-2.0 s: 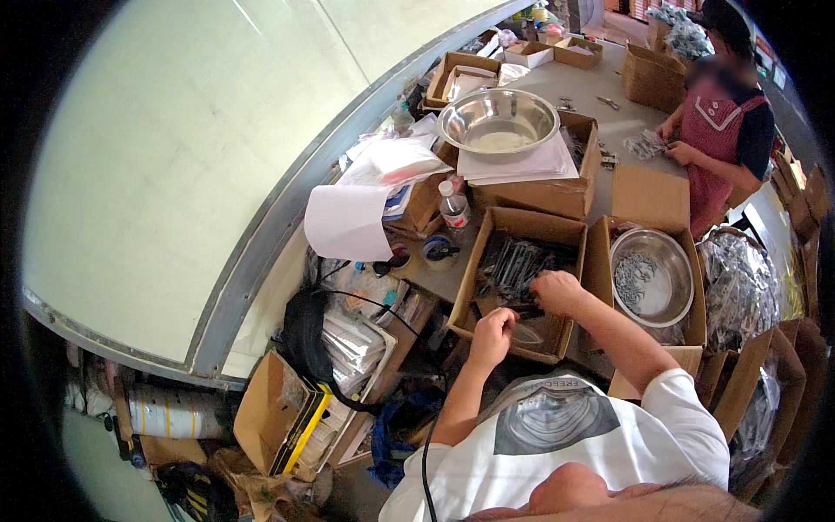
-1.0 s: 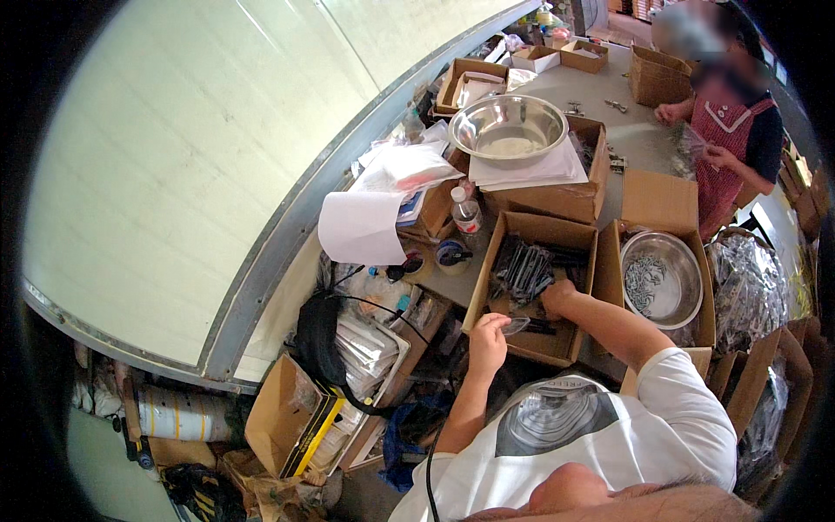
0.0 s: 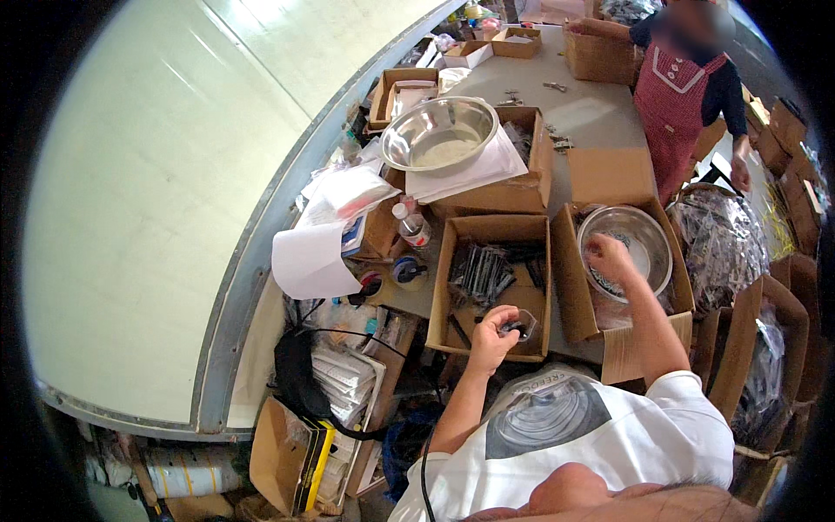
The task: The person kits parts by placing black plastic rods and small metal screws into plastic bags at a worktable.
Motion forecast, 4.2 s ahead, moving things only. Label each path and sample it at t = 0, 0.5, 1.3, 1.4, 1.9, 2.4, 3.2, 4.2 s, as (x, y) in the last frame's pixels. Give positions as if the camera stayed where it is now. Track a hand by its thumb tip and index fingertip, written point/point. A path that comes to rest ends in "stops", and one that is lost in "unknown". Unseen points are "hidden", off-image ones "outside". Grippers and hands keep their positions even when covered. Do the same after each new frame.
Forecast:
handful of small metal screws: hidden (618, 262) (625, 250) (624, 250) (623, 252) (590, 264) hidden hidden
left hand: (517, 333)/(517, 314) (515, 328)/(515, 310) (513, 331)/(513, 311) (514, 330)/(513, 312) (512, 330)/(513, 312) (515, 329)/(516, 312) (516, 323)/(516, 313) (509, 328)/(493, 327)
right hand: (588, 264)/(589, 251) (614, 249)/(613, 251) (636, 248)/(620, 230) (635, 248)/(619, 229) (630, 250)/(616, 230) (596, 247)/(584, 245) (535, 327)/(532, 320) (532, 331)/(530, 321)

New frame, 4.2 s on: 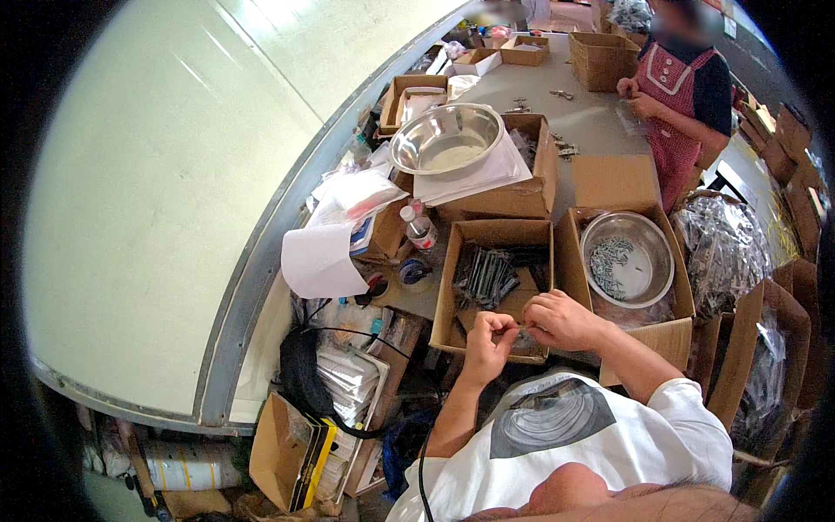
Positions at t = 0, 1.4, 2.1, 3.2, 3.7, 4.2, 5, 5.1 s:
small clear plastic bag: hidden hidden (568, 315) (498, 329) (497, 325) (478, 327) (484, 330) (487, 333)
left hand: (513, 329)/(497, 327) (534, 322)/(525, 312) (558, 322)/(564, 319) (520, 333)/(513, 334) (502, 328)/(499, 334) (453, 329)/(460, 329) (463, 331)/(472, 325) (465, 334)/(474, 327)
right hand: (535, 332)/(534, 321) (597, 330)/(599, 328) (579, 294)/(580, 298) (528, 334)/(529, 323) (519, 338)/(514, 330) (509, 324)/(507, 307) (501, 276)/(496, 273) (500, 277)/(497, 274)

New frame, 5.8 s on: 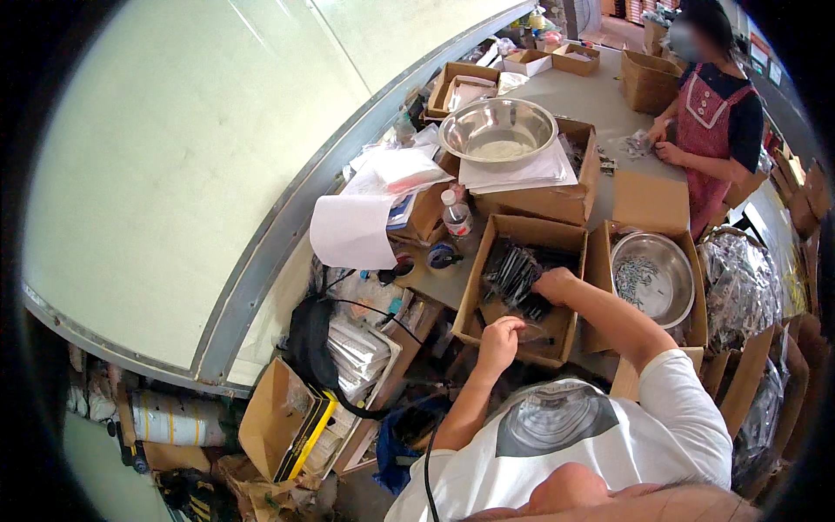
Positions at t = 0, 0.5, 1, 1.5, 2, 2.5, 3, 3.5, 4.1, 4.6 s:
small clear plastic bag: (528, 331) (525, 332) (513, 328) (516, 330) (519, 328) (534, 325) (546, 327) stops
bunch of black plastic rods: hidden hidden hidden (537, 278) (538, 267) (532, 317) (543, 329) stops
left hand: (512, 328)/(520, 324) (508, 330)/(517, 324) (492, 327)/(502, 323) (497, 327)/(507, 323) (503, 327)/(508, 321) (537, 327)/(538, 310) (538, 332)/(543, 315) (533, 331)/(538, 316) stops
right hand: (551, 297)/(539, 293) (554, 300)/(542, 295) (549, 299)/(537, 293) (548, 296)/(542, 292) (530, 288)/(532, 280) (542, 325)/(536, 310) (626, 300)/(625, 281) (652, 265)/(650, 263) (640, 261)/(627, 260) (548, 297)/(541, 302)

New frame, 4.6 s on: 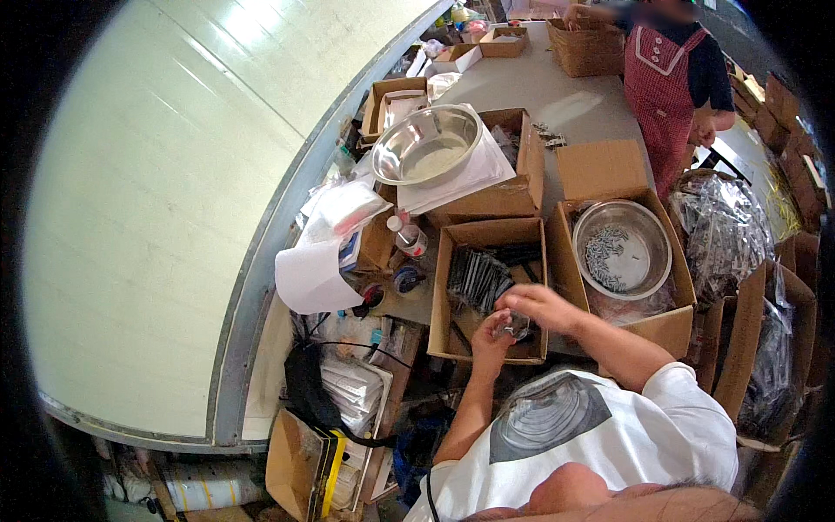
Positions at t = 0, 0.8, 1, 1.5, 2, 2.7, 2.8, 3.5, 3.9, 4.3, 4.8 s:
small clear plastic bag: (517, 326) (518, 325) (516, 324) (515, 325) (514, 323) (516, 330) (515, 330) (516, 336) (514, 341) (593, 292) hidden
bunch of black plastic rods: (514, 330) (514, 327) (512, 327) (511, 327) (510, 327) (516, 333) (515, 334) (517, 338) (515, 344) (590, 293) hidden
handful of small metal screws: hidden (615, 251) (617, 242) (614, 242) (612, 245) (512, 325) hidden hidden hidden hidden hidden
left hand: (509, 331)/(507, 311) (511, 332)/(511, 312) (511, 332)/(511, 313) (511, 332)/(511, 313) (510, 331)/(510, 311) (509, 332)/(509, 309) (509, 331)/(509, 310) (506, 333)/(505, 325) (501, 335)/(488, 340) (513, 313)/(504, 312) (526, 316)/(522, 311)
right hand: (508, 300)/(505, 305) (612, 240)/(608, 243) (624, 226)/(611, 228) (614, 232)/(606, 225) (611, 235)/(603, 228) (510, 317)/(502, 321) (517, 328)/(509, 321) (529, 336)/(525, 323) (534, 336)/(533, 326) (635, 292)/(637, 289) (650, 305)/(648, 295)

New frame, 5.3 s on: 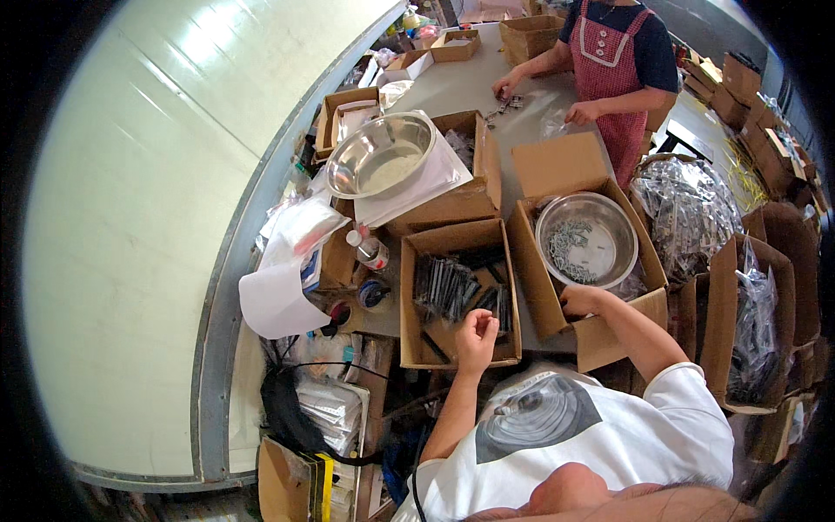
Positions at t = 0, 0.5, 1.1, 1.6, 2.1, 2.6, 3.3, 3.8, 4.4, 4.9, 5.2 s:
small clear plastic bag: hidden hidden (563, 293) (550, 340) (484, 330) (467, 328) (438, 333) (435, 331) (443, 333) (470, 326) (482, 323)
bunch of black plastic rods: hidden hidden hidden hidden hidden hidden hidden (471, 305) (466, 290) (468, 324) (476, 328)
left hand: (495, 319)/(491, 314) (498, 317)/(495, 314) (514, 323)/(512, 308) (519, 345)/(525, 350) (501, 332)/(503, 339) (468, 330)/(466, 337) (419, 344)/(425, 335) (415, 341)/(421, 332) (430, 340)/(432, 332) (472, 333)/(468, 313) (475, 334)/(473, 313)
right hand: (564, 314)/(560, 310) (565, 311)/(566, 309) (571, 302)/(568, 305) (579, 303)/(572, 304) (513, 340)/(511, 328) (487, 343)/(479, 332) (494, 341)/(492, 334) (491, 310)/(486, 305) (477, 297)/(476, 287) (480, 327)/(474, 310) (571, 261)/(567, 250)

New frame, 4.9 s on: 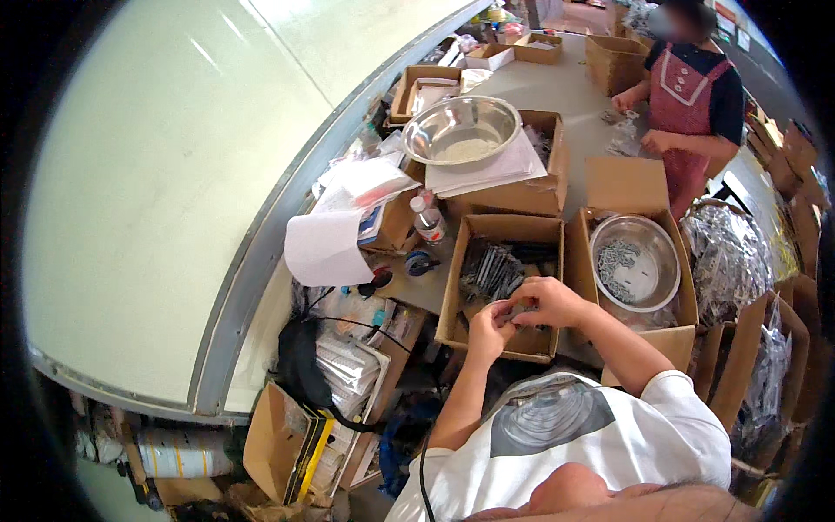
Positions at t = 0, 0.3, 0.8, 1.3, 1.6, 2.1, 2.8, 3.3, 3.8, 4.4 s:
small clear plastic bag: (511, 316) (522, 317) (518, 316) (515, 318) (515, 318) (517, 317) (515, 321) (521, 314) (539, 315) hidden
bunch of black plastic rods: (513, 312) (515, 320) (512, 319) (509, 320) (509, 321) (511, 321) (515, 325) (523, 315) (536, 317) hidden
handful of small metal screws: hidden hidden (627, 276) (630, 254) (630, 258) (606, 258) hidden hidden hidden hidden
left hand: (511, 324)/(512, 303) (513, 326)/(516, 305) (511, 324)/(514, 305) (508, 323)/(510, 305) (509, 323)/(511, 306) (510, 324)/(513, 306) (510, 321)/(513, 307) (512, 317)/(512, 309) (520, 303)/(506, 307) (545, 310)/(539, 303)
right hand: (523, 318)/(522, 300) (615, 279)/(613, 268) (624, 265)/(625, 266) (643, 246)/(627, 237) (636, 252)/(622, 239) (622, 243)/(599, 236) (523, 318)/(514, 307) (532, 318)/(528, 305) (567, 308)/(570, 301) (716, 305)/(720, 303)

